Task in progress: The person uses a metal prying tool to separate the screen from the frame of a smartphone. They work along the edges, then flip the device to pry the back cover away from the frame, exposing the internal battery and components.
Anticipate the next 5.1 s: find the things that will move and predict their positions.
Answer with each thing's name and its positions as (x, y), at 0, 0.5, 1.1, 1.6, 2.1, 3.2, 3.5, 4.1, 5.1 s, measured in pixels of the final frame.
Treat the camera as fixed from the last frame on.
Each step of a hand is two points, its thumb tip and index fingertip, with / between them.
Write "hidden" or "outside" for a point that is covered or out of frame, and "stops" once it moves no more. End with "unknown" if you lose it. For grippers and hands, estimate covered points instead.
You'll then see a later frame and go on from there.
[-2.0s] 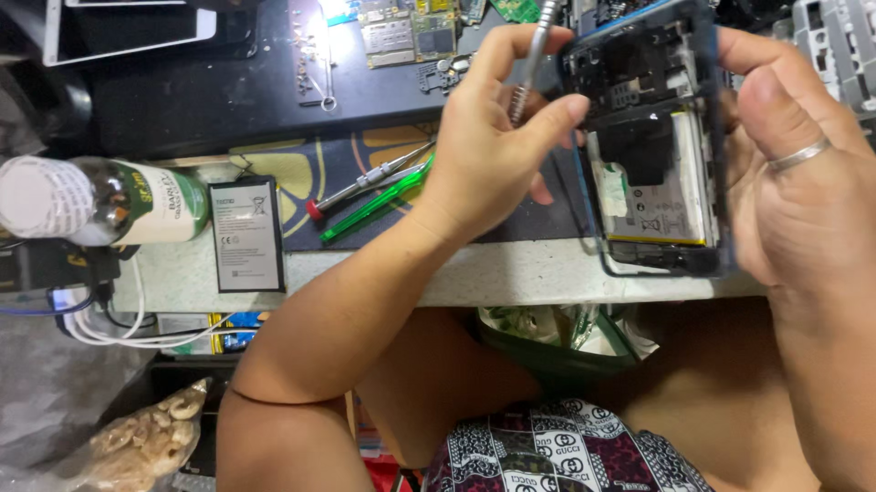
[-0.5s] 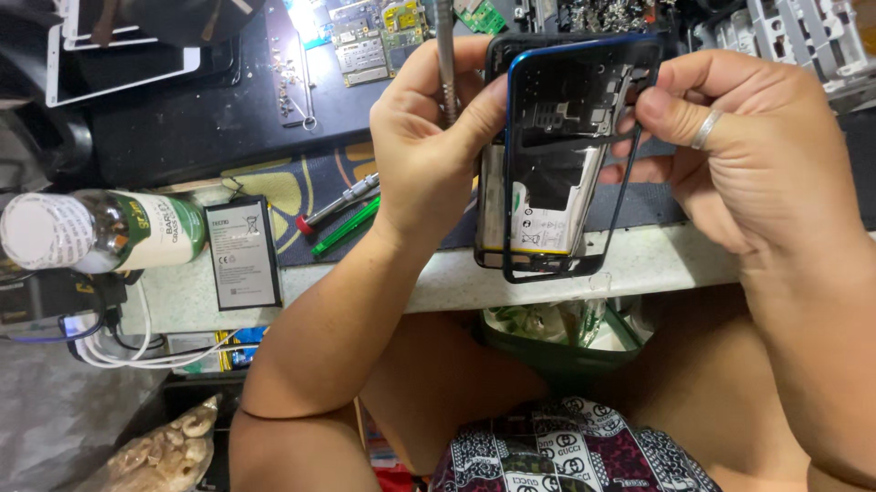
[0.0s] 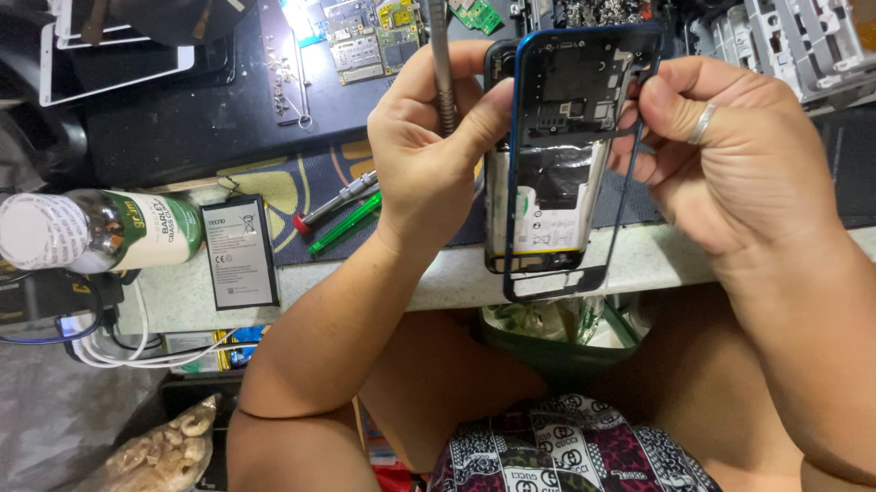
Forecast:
smartphone with exposed battery: (554, 161) (547, 164) (530, 171) (526, 168) (548, 168) (589, 82) (614, 94) (564, 156) (558, 162)
blue phone frame: (578, 153) (576, 156) (553, 167) (548, 159) (564, 150) (581, 61) (622, 101) (570, 151) (564, 156)
metal prying tool: (442, 66) (433, 66) (418, 60) (401, 53) (419, 66) (550, 116) (598, 153) (466, 35) (471, 50)
left hand: (509, 95)/(503, 73) (502, 87)/(493, 58) (496, 89)/(488, 61) (478, 81)/(473, 50) (482, 65)/(475, 57) (542, 152)/(535, 117) (564, 187)/(560, 119) (514, 114)/(495, 38) (501, 113)/(514, 55)
right hand: (657, 86)/(647, 88) (653, 86)/(645, 90) (640, 119)/(633, 123) (663, 139)/(653, 129) (632, 143)/(516, 146) (541, 189)/(639, 56) (594, 150)/(678, 20) (635, 120)/(614, 76) (645, 112)/(641, 94)

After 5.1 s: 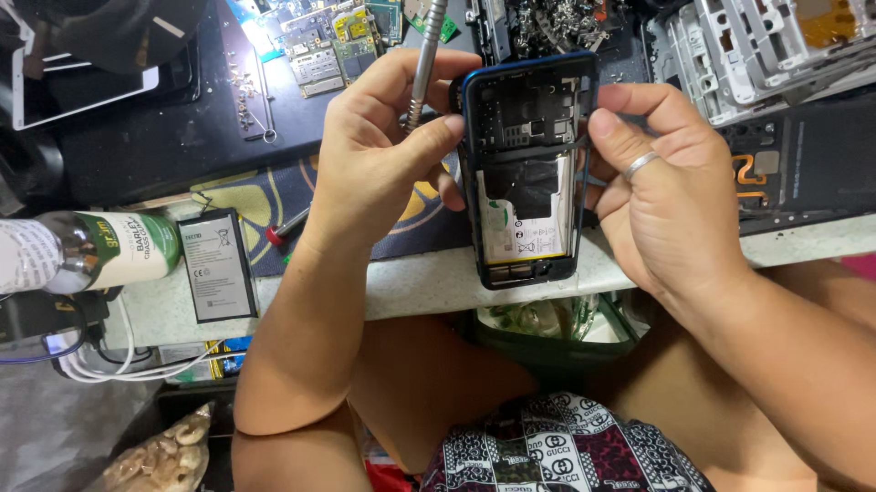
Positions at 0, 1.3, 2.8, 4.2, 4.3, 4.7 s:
smartphone with exposed battery: (523, 171) (506, 208) (494, 229) (464, 218) (463, 222) (453, 230)
blue phone frame: (528, 164) (505, 202) (493, 224) (459, 210) (458, 215) (448, 223)
metal prying tool: (426, 61) (426, 146) (394, 284) (359, 248) (354, 250) (348, 238)
left hand: (461, 124)/(470, 64) (413, 209)/(402, 192) (441, 239)/(411, 221) (420, 231)/(365, 212) (412, 220)/(362, 208) (404, 213)/(358, 204)
right hand: (607, 117)/(602, 98) (511, 141)/(509, 124) (468, 177)/(461, 161) (478, 123)/(480, 129) (480, 140)/(481, 143) (473, 147)/(475, 153)

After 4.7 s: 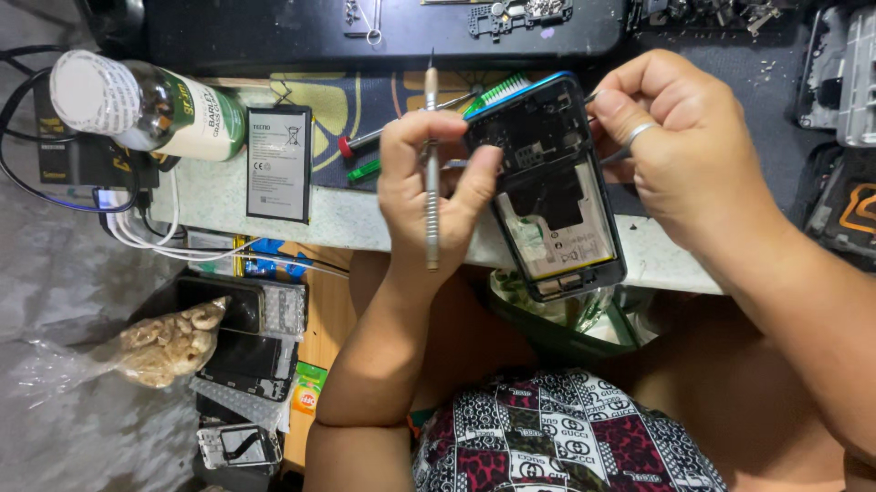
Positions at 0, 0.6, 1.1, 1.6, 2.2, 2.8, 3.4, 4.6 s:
smartphone with exposed battery: (545, 184) (524, 192) (498, 200) (500, 200) (593, 145) (664, 95) (669, 83) (750, 70)
blue phone frame: (542, 175) (524, 182) (499, 191) (501, 193) (596, 133) (673, 79) (673, 68) (693, 47)
metal prying tool: (431, 164) (434, 167) (421, 165) (427, 166) (489, 132) outside (552, 2) (572, 35)
left hand: (498, 153)/(453, 129) (494, 164)/(446, 146) (481, 163)/(430, 162) (485, 180)/(435, 176) (546, 120)/(516, 99) outside outside (661, 51)/(605, 10)
right hand: (597, 96)/(596, 104) (590, 117)/(592, 130) (558, 151)/(562, 161) (566, 156)/(567, 167) (699, 87)/(695, 88) (750, 88)/(794, 46) (724, 100)/(739, 57) (657, 151)/(826, 2)

